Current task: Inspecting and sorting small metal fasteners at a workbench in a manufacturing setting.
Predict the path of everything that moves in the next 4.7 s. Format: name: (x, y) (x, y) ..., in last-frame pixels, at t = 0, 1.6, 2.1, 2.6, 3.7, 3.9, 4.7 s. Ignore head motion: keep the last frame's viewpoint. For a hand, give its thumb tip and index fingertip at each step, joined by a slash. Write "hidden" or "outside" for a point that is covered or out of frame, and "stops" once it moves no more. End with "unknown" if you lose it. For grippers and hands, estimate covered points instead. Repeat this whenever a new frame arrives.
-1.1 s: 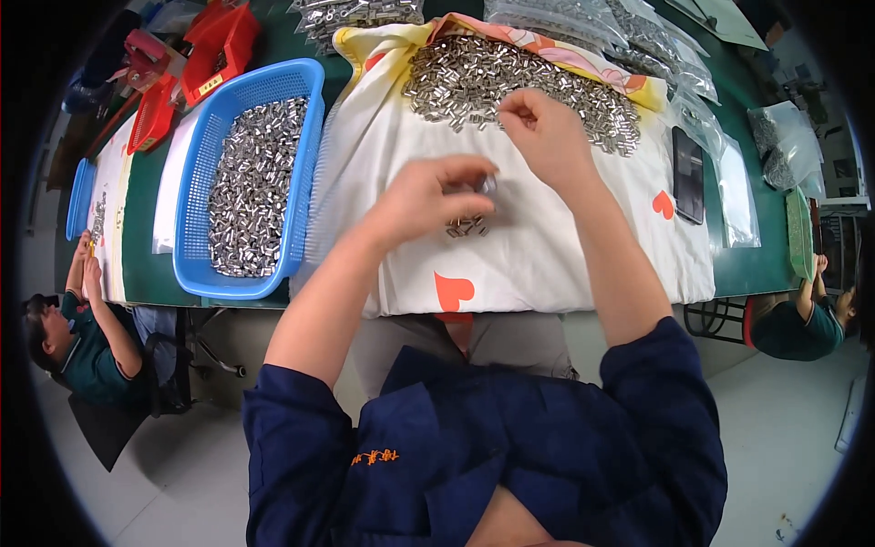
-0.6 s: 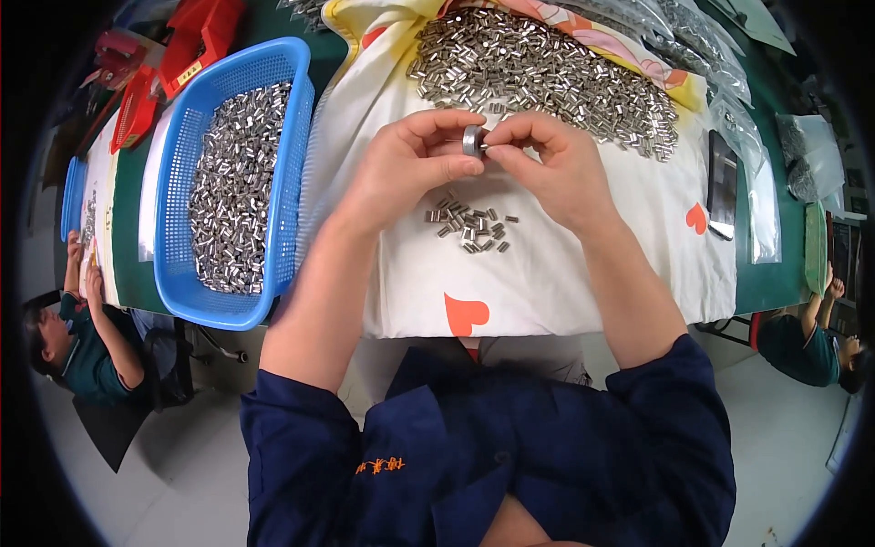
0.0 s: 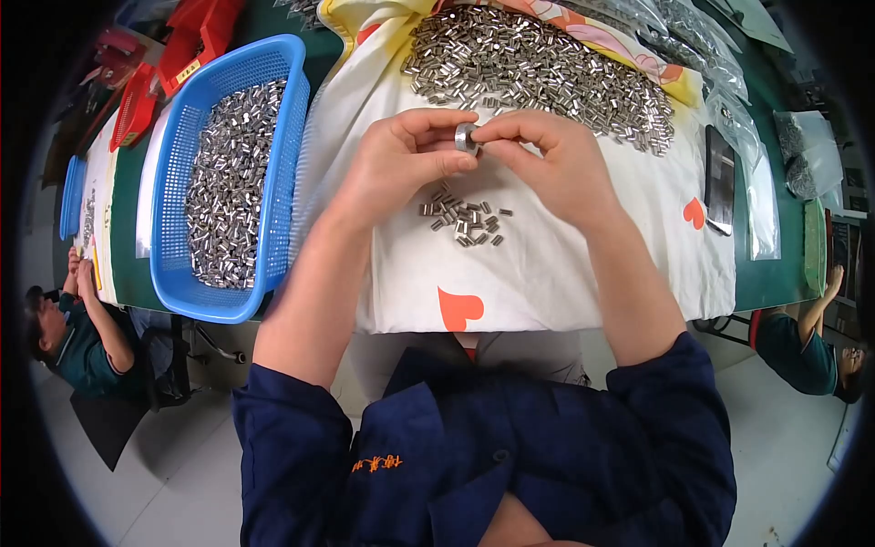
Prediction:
round metal ring gauge: (465, 137) (473, 151) (486, 177) (469, 141) (472, 146) (466, 134) (492, 189)
left hand: (470, 163)/(473, 122) (474, 167)/(476, 131) (488, 206)/(496, 167) (470, 161)/(475, 121) (473, 167)/(479, 128) (468, 154)/(471, 115) (485, 209)/(497, 171)
right hand: (494, 150)/(493, 141) (497, 148)/(497, 139) (528, 118)/(527, 115) (499, 146)/(492, 138) (511, 127)/(510, 121) (499, 137)/(492, 128) (526, 124)/(523, 113)

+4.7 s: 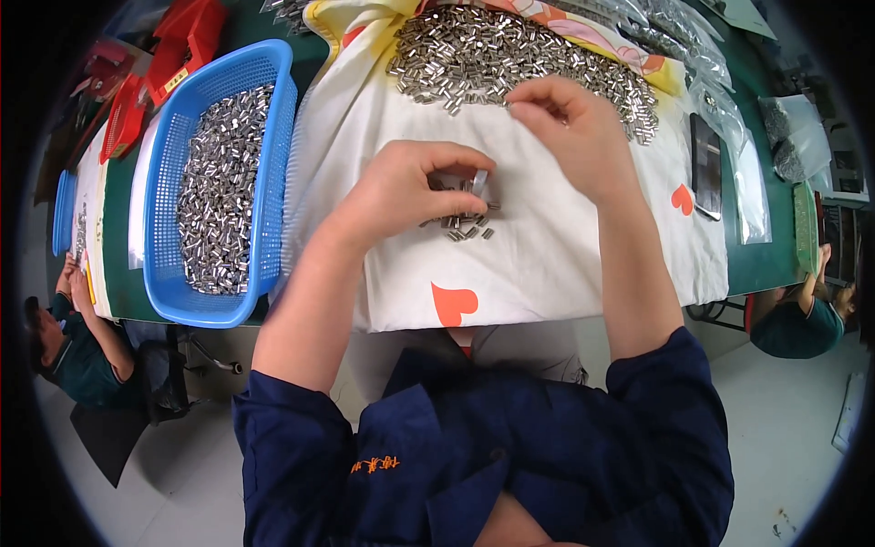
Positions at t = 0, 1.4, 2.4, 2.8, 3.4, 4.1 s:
round metal ring gauge: (480, 185) (449, 134) (449, 127) (445, 132) (466, 178) (458, 154)
left hand: (474, 205)/(484, 166) (455, 155)/(455, 120) (450, 146)/(453, 108) (448, 152)/(447, 117) (462, 196)/(471, 159) (460, 179)/(469, 140)
right hand: (511, 118)/(508, 107) (475, 142)/(471, 132) (476, 128)/(471, 122) (469, 139)/(469, 133) (491, 118)/(488, 109) (473, 129)/(472, 117)

